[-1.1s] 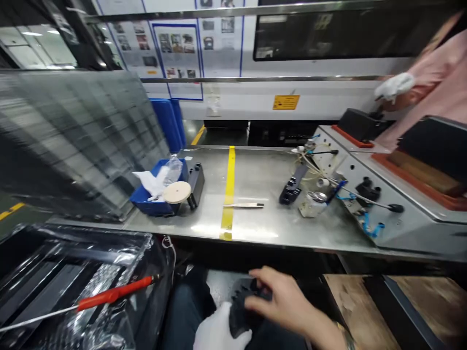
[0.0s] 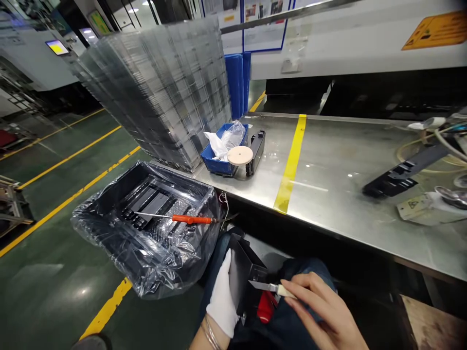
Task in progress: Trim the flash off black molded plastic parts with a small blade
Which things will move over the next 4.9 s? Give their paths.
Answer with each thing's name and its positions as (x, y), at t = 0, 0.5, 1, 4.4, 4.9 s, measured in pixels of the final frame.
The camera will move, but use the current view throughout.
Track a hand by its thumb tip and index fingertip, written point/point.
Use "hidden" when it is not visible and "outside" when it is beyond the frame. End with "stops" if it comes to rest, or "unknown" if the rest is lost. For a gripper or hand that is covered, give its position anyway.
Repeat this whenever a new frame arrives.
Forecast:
black molded plastic housing: (244, 277) (240, 285) (239, 294) outside (250, 313)
small blade with pale handle: (279, 290) (296, 344) (298, 346) (292, 342) (277, 304)
left hand: (240, 260)/(246, 245) (222, 248)/(241, 247) (219, 254)/(238, 256) (248, 290)/(275, 322) (221, 305)/(223, 290)
right hand: (296, 297)/(284, 283) (301, 346)/outside (291, 343)/outside (310, 345)/(294, 337) (288, 315)/(274, 296)

